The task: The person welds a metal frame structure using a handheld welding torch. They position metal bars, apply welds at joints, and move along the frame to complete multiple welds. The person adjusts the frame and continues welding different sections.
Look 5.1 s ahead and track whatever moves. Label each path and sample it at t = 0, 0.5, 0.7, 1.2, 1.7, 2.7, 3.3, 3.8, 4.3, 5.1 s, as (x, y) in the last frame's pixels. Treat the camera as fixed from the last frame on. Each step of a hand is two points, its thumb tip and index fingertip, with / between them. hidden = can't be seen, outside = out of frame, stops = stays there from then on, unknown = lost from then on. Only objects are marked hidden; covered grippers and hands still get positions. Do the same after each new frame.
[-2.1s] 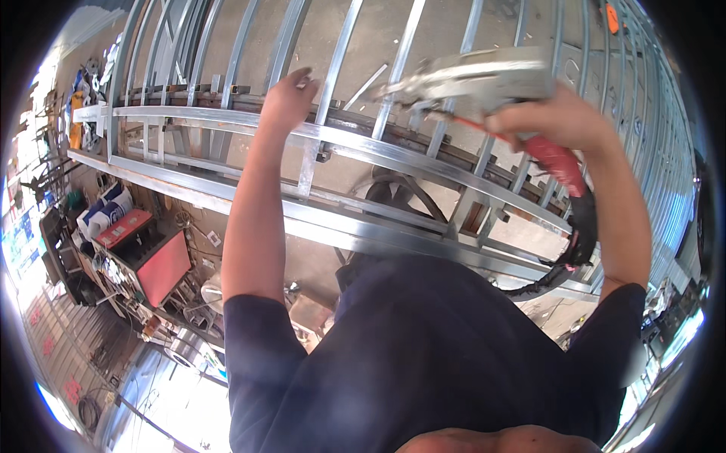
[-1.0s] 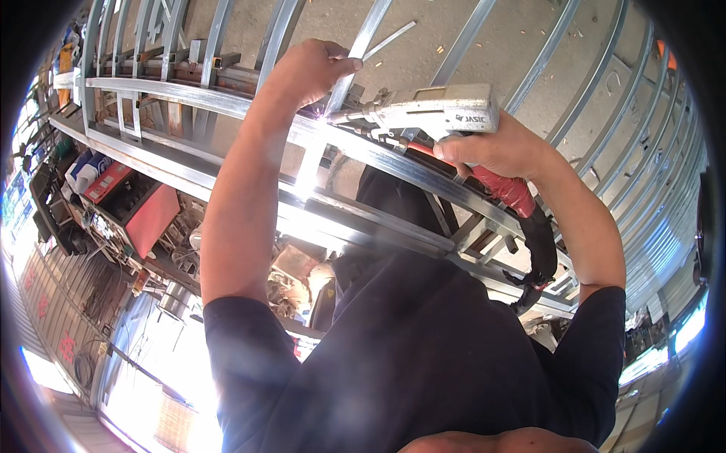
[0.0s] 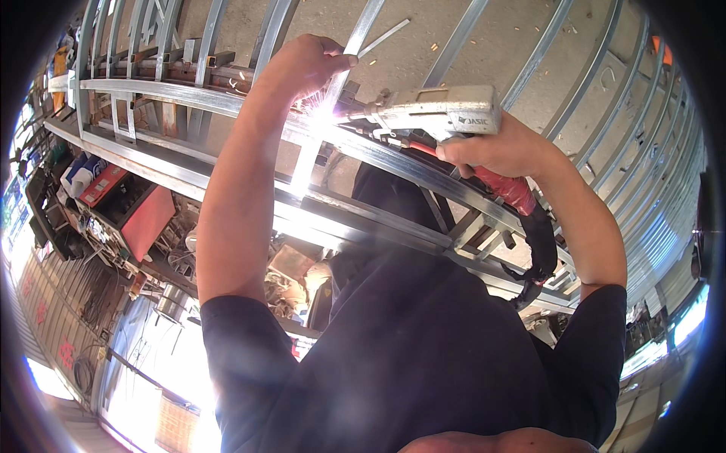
silver handheld welding gun with red grip: (451, 116) (478, 125) (509, 156) (507, 160) (509, 161) (542, 175) (541, 191) (542, 191) (546, 195) (569, 218)
left hand: (354, 62)/(336, 56) (353, 52)/(333, 39) (409, 70)/(393, 49) (424, 96)/(402, 74) (420, 94)/(402, 76) (443, 79)/(428, 56) (480, 126)/(461, 101) (475, 123)/(459, 101) (476, 122)/(461, 102) (522, 161)/(507, 131)
right hand: (441, 153)/(427, 132) (470, 166)/(458, 141) (501, 188)/(489, 159) (500, 192)/(485, 164) (500, 194)/(485, 166) (534, 206)/(521, 177) (537, 222)/(523, 195) (539, 222)/(524, 194) (542, 225)/(528, 201) (564, 244)/(556, 224)

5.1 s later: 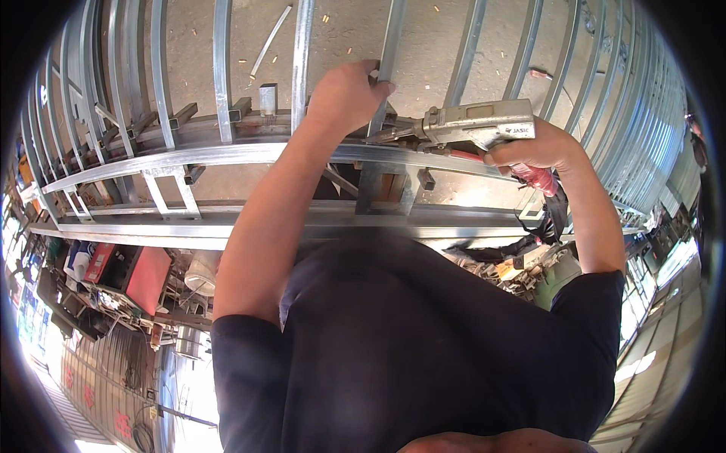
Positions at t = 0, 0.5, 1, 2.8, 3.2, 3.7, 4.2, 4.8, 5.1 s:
silver handheld welding gun with red grip: (488, 126) (484, 126) (485, 126) (491, 131) (496, 134) (536, 152) (529, 152) stops
left hand: (391, 84)/(368, 62) (382, 87)/(362, 69) (385, 89)/(365, 73) (385, 89)/(365, 73) (384, 89)/(364, 72) (455, 93)/(431, 72) (450, 95)/(426, 74) (452, 98)/(424, 80) (450, 96)/(426, 81)
right hand: (489, 161)/(478, 140) (487, 161)/(472, 142) (486, 161)/(470, 142) (489, 163)/(472, 137) (495, 167)/(481, 141) (534, 183)/(524, 164) stops

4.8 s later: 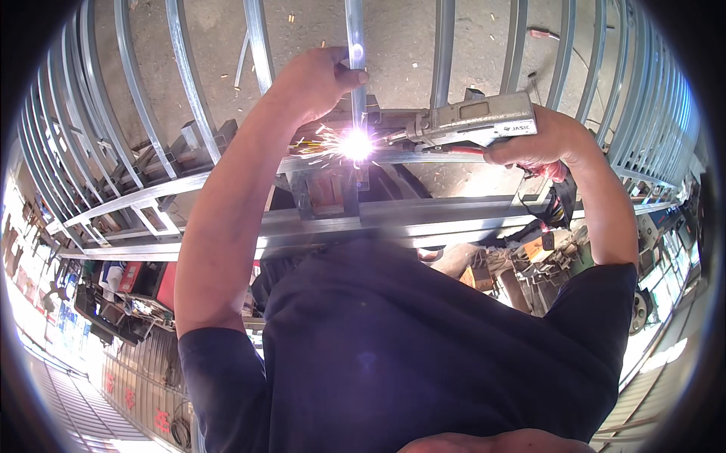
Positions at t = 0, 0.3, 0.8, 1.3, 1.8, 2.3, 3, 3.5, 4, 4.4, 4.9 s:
silver handheld welding gun with red grip: (490, 120) (493, 122) (499, 124) (519, 152) (395, 235) (361, 235) (360, 230) (365, 236) (406, 241) (403, 231) (404, 228)
left hand: (369, 80)/(345, 67) (366, 77)/(346, 67) (370, 77)/(337, 79) (291, 159)/(278, 148) (320, 200)/(298, 176) (321, 191)/(299, 168) stops
right hand: (494, 159)/(481, 142) (496, 159)/(484, 143) (500, 160)/(486, 138) (510, 196)/(494, 162) (402, 259)/(383, 209) (370, 249)/(348, 219) (370, 239)/(345, 213) (376, 245)/(352, 220) (407, 252)/(400, 223) (417, 240)/(396, 215) (424, 240)/(397, 214)

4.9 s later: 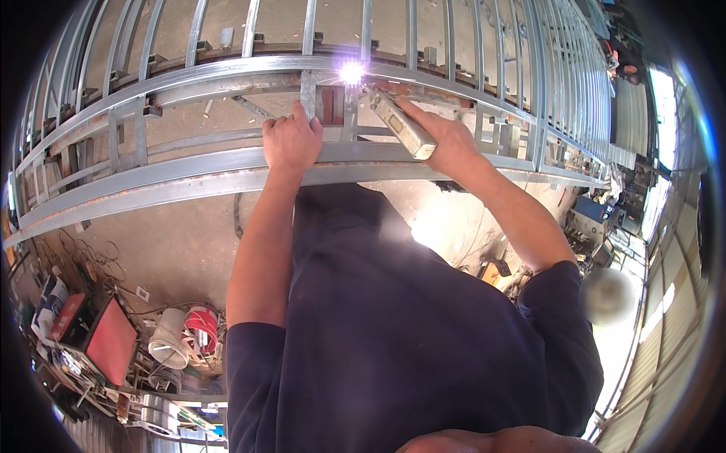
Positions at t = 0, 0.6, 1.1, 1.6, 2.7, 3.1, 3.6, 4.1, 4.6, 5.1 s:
silver handheld welding gun with red grip: (403, 128) (410, 127) (429, 130) (439, 101) (383, 104) (386, 104) (390, 104) (423, 95) (425, 112) (425, 112)
left hand: (314, 123)/(295, 106) (314, 122)/(295, 108) (313, 122)/(291, 105) (221, 168)/(199, 189) (221, 185)/(229, 200) (220, 185)/(228, 199) (219, 186)/(228, 200) (218, 187)/(227, 204) stops
right hand: (419, 148)/(399, 100) (418, 149)/(404, 99) (431, 149)/(419, 100) (448, 129)/(425, 112) (395, 129)/(378, 124) (396, 130)/(384, 126) (400, 130)/(387, 127) (432, 122)/(409, 114) (437, 135)/(414, 126) (438, 134)/(417, 128)

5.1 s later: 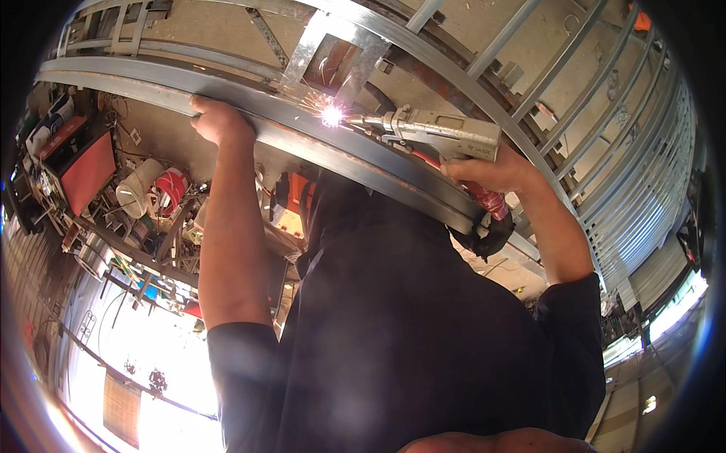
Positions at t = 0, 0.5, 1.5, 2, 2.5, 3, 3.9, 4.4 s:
silver handheld welding gun with red grip: (453, 135) (455, 138) (639, 240) (574, 123) (561, 111) (559, 112) (561, 119) (575, 152)
left hand: (191, 98)/(204, 109) (191, 98)/(204, 110) (199, 72)/(179, 82) (480, 39)/(462, 27) (481, 40)/(461, 31) (481, 42)/(460, 29) (482, 41)/(461, 29) (527, 85)/(512, 67)
right hand: (445, 171)/(433, 145) (449, 175)/(435, 146) (616, 274)/(620, 250) (573, 150)/(556, 123) (561, 139)/(539, 112) (560, 140)/(537, 111) (564, 149)/(542, 121) (576, 178)/(561, 155)

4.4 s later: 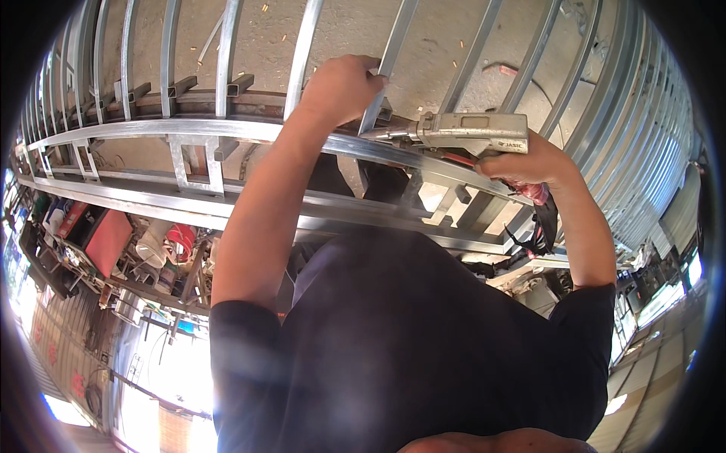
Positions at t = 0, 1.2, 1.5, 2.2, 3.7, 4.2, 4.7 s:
silver handheld welding gun with red grip: (482, 133) (482, 133) (485, 134) (522, 155) (525, 158) (547, 180) (545, 176)
left hand: (383, 80)/(370, 64) (379, 79)/(362, 64) (377, 79)/(361, 63) (443, 100)/(426, 83) (440, 101)/(418, 78) (488, 124)/(474, 99) (483, 125)/(466, 101)
right hand: (482, 170)/(468, 141) (485, 167)/(464, 140) (487, 170)/(467, 142) (524, 187)/(508, 166) (527, 190)/(509, 168) (549, 207)/(536, 186) (547, 203)/(531, 182)

